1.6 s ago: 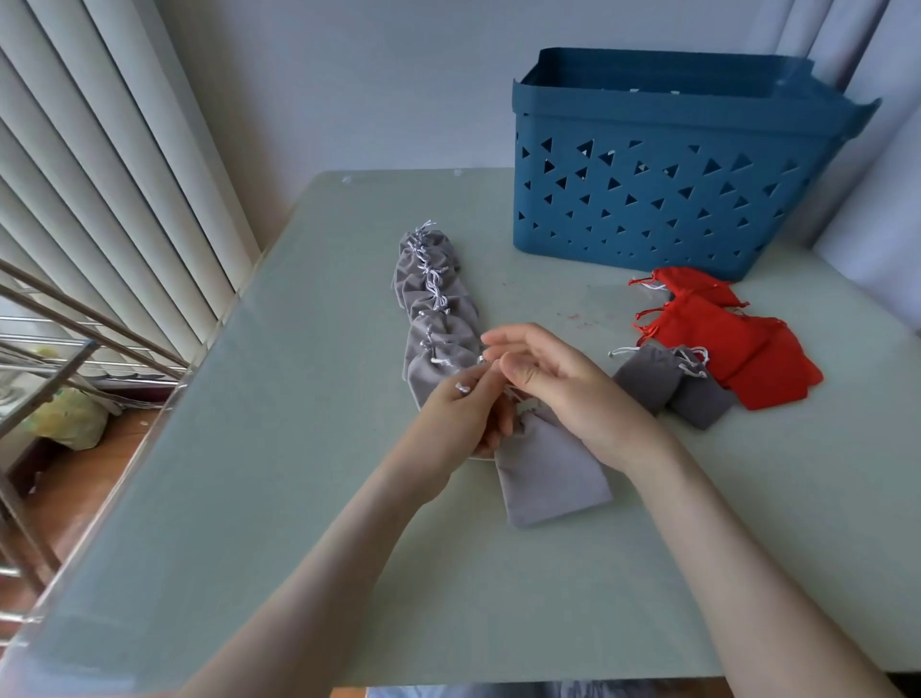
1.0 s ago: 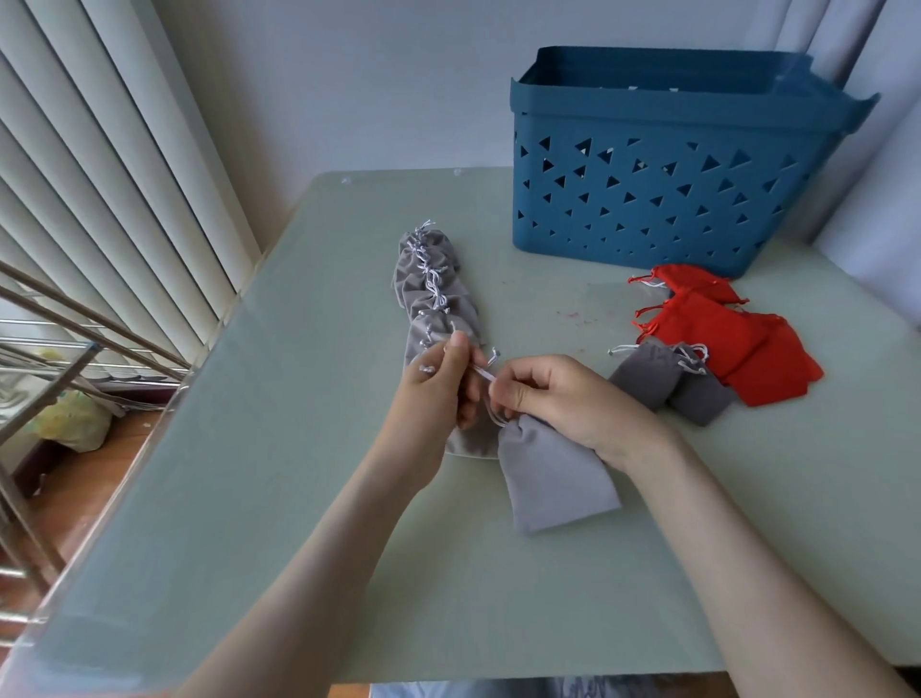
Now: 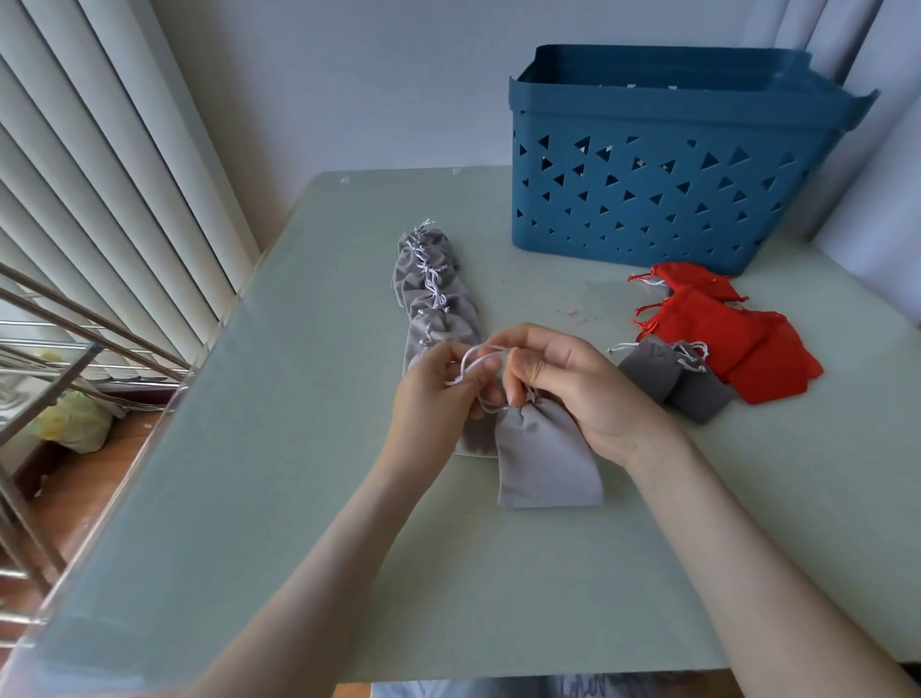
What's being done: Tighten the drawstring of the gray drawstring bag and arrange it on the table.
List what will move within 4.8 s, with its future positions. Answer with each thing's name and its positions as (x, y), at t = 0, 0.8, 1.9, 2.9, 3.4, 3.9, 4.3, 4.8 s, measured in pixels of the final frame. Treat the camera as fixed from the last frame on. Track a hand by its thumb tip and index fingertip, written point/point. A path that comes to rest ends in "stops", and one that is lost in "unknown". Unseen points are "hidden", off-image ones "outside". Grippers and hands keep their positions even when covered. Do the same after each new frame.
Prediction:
light gray drawstring bag: (547, 458) (528, 456) (528, 454) (534, 447) (542, 443) (545, 446) (541, 435) (540, 388)
left hand: (488, 356)/(489, 364) (476, 340)/(502, 358) (473, 364)/(494, 369) (482, 361)/(501, 360) (485, 361)/(492, 359) (498, 371)/(499, 367) (480, 364)/(483, 372) (469, 345)/(470, 345)
right hand: (497, 359)/(483, 351) (510, 338)/(480, 355) (500, 355)/(502, 344) (527, 340)/(501, 364) (512, 371)/(503, 352) (520, 367)/(502, 369) (527, 344)/(516, 340) (590, 318)/(592, 291)

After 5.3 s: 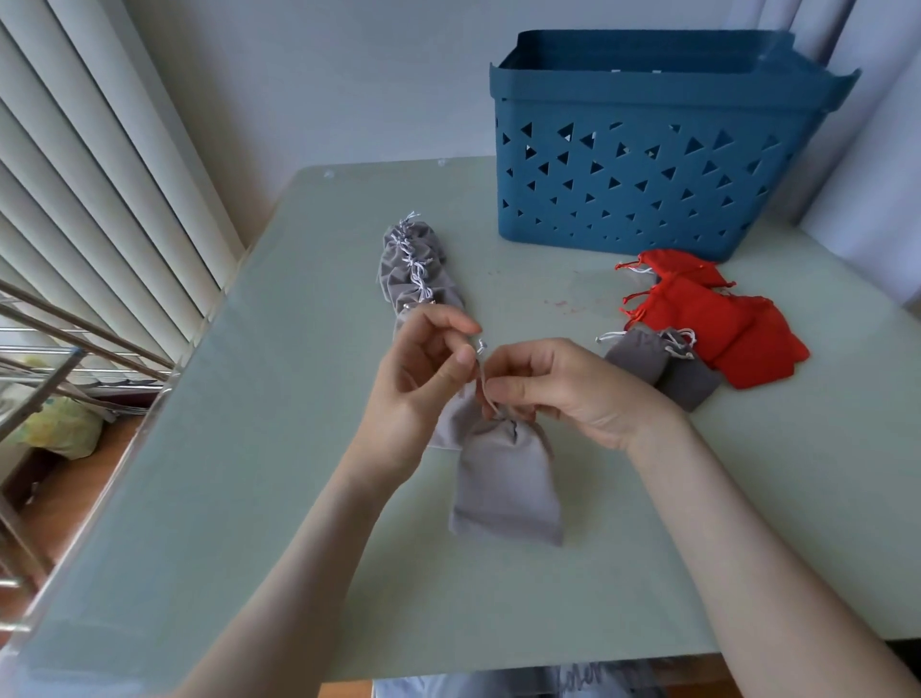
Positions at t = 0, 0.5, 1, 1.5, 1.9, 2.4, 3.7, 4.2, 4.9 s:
light gray drawstring bag: (505, 482) (490, 461) (530, 444) (531, 432) (500, 417) (496, 449) (499, 447) (485, 446) (525, 419)
left hand: (471, 350)/(471, 337) (476, 357)/(478, 370) (486, 368)/(492, 387) (496, 361)/(503, 383) (474, 342)/(489, 354) (482, 362)/(474, 358) (469, 357)/(481, 383) (477, 357)/(489, 375) (480, 343)/(493, 353)
right hand: (475, 397)/(478, 396) (478, 377)/(483, 374) (480, 365)/(479, 355) (493, 338)/(479, 346) (497, 350)/(507, 380) (507, 345)/(531, 384) (482, 358)/(484, 361) (475, 362)/(469, 382) (488, 353)/(477, 364)

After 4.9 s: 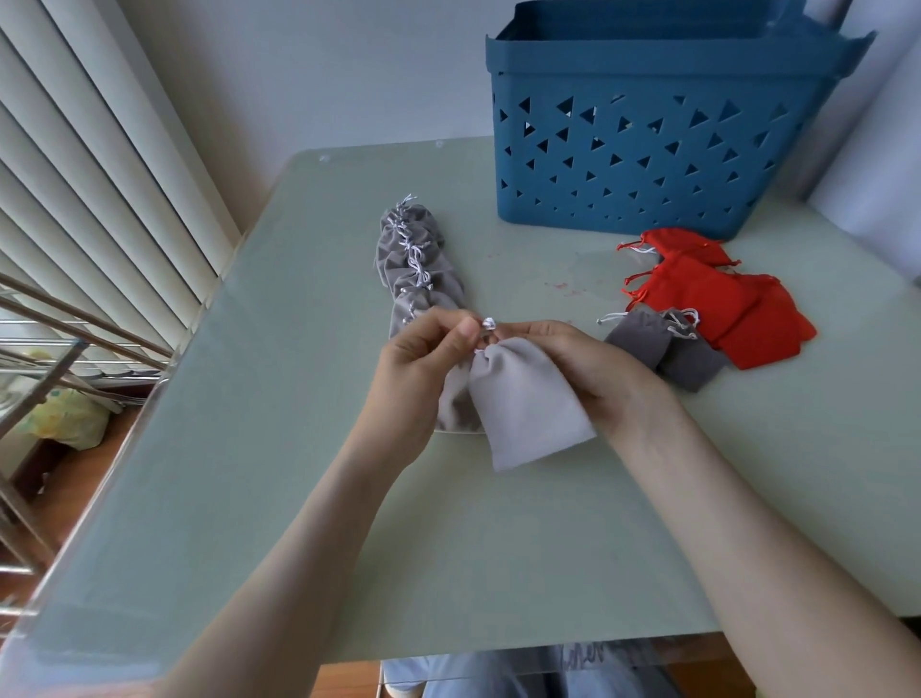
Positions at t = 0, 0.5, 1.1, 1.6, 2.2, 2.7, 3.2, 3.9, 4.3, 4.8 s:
light gray drawstring bag: (524, 402) (520, 421) (517, 417) (505, 393) (485, 386) (479, 376) (488, 375) (492, 359) (465, 409) (481, 415)
left hand: (478, 325)/(490, 334) (480, 355)/(485, 356) (474, 370)/(476, 376) (457, 343)/(454, 346) (461, 332)/(460, 335) (433, 325)/(438, 333) (446, 334)/(436, 341) (416, 307)/(449, 377) (405, 301)/(430, 343) (569, 269)/(570, 283)
right hand: (486, 335)/(474, 346) (481, 354)/(478, 367) (486, 360)/(486, 367) (489, 328)/(471, 334) (482, 328)/(485, 335) (494, 317)/(494, 325) (490, 296)/(506, 331) (501, 338)/(510, 284) (467, 376)/(474, 317) (593, 292)/(582, 277)

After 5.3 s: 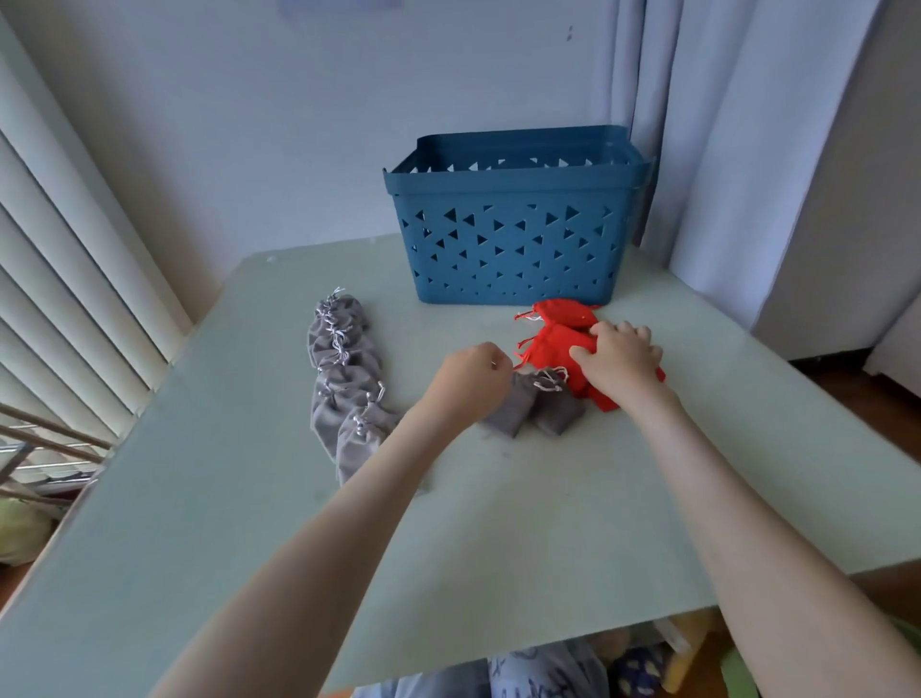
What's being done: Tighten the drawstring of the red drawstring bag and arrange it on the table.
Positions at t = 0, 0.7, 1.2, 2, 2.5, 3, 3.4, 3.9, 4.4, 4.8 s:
red drawstring bag: (564, 354) (416, 362) (425, 412) (423, 423) (424, 520) (442, 520) (443, 500) (454, 491) (446, 462) (455, 458)
left hand: (497, 357)/(497, 368) (366, 331)/(409, 342) (387, 369)/(413, 370) (365, 365)/(365, 380) (422, 419)/(441, 435) (432, 410)/(446, 450) (409, 395)/(422, 432) (408, 380)/(435, 398) (398, 379)/(411, 393) (394, 382)/(409, 390)
right hand: (579, 342)/(597, 329) (428, 360)/(409, 350) (427, 354)/(414, 389) (463, 336)/(462, 358) (406, 405)/(410, 402) (402, 401)/(403, 406) (407, 392)/(394, 409) (397, 400)/(384, 401) (402, 387)/(407, 387) (410, 407)/(402, 390)

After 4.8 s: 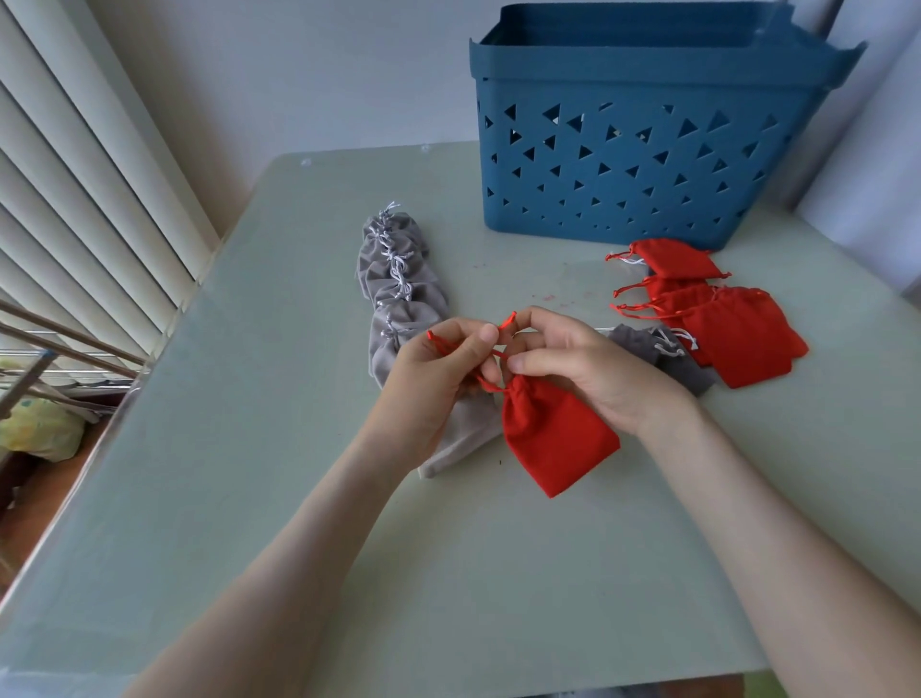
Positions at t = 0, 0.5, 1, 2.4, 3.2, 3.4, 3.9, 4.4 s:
red drawstring bag: (555, 433) (565, 425) (564, 435) (532, 404) (492, 441) (490, 439) (503, 423) (540, 422)
left hand: (492, 334)/(506, 344) (509, 370)/(509, 370) (503, 355)/(492, 343) (512, 341)/(521, 378) (491, 329)/(486, 341) (490, 326)/(487, 344) (499, 348)/(503, 363) (527, 359)/(531, 368)
right hand: (505, 366)/(491, 342) (519, 353)/(509, 341) (505, 372)/(497, 354) (545, 333)/(535, 339) (493, 372)/(492, 371) (493, 367)/(490, 355) (500, 345)/(495, 338) (498, 343)/(507, 342)

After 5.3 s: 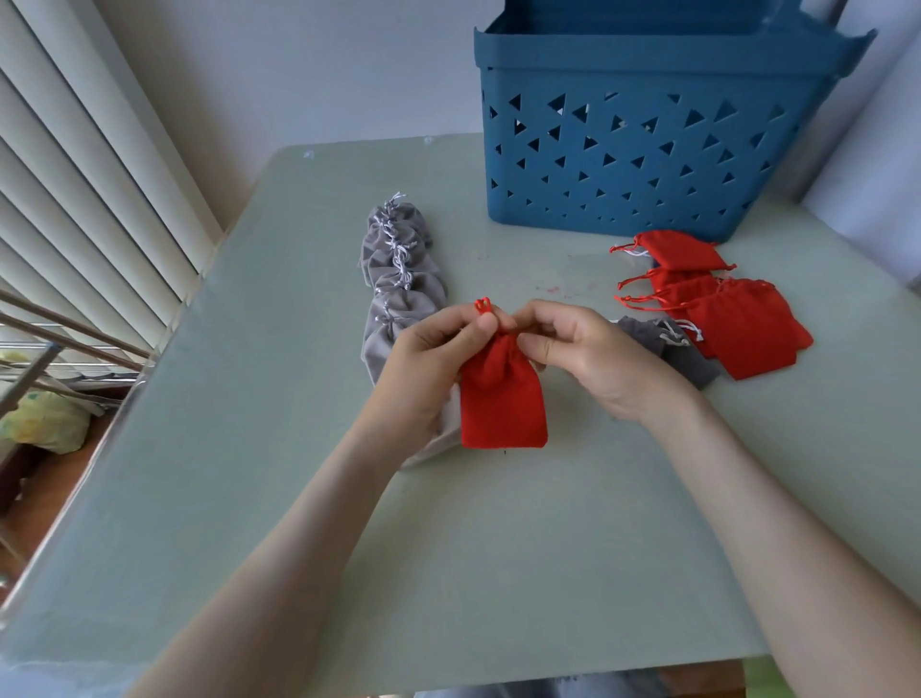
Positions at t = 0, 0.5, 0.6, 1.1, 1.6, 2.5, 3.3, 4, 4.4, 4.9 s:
red drawstring bag: (502, 393) (514, 402) (509, 401) (514, 409) (514, 407) (515, 414) (508, 412) (513, 420) (521, 413) (505, 400)
left hand: (498, 321)/(512, 333) (510, 341)/(514, 343) (507, 332)/(507, 337) (488, 320)/(500, 346) (481, 323)/(487, 333) (491, 333)/(494, 353) (491, 321)/(500, 332) (495, 337)/(490, 341) (493, 350)/(489, 353) (477, 344)/(470, 343)
right hand: (506, 343)/(496, 340) (515, 329)/(521, 344) (514, 333)/(523, 346) (520, 319)/(523, 345) (502, 338)/(492, 335) (491, 342)/(510, 339) (484, 342)/(491, 354) (496, 353)/(493, 358) (495, 358)/(496, 357) (509, 334)/(489, 334)

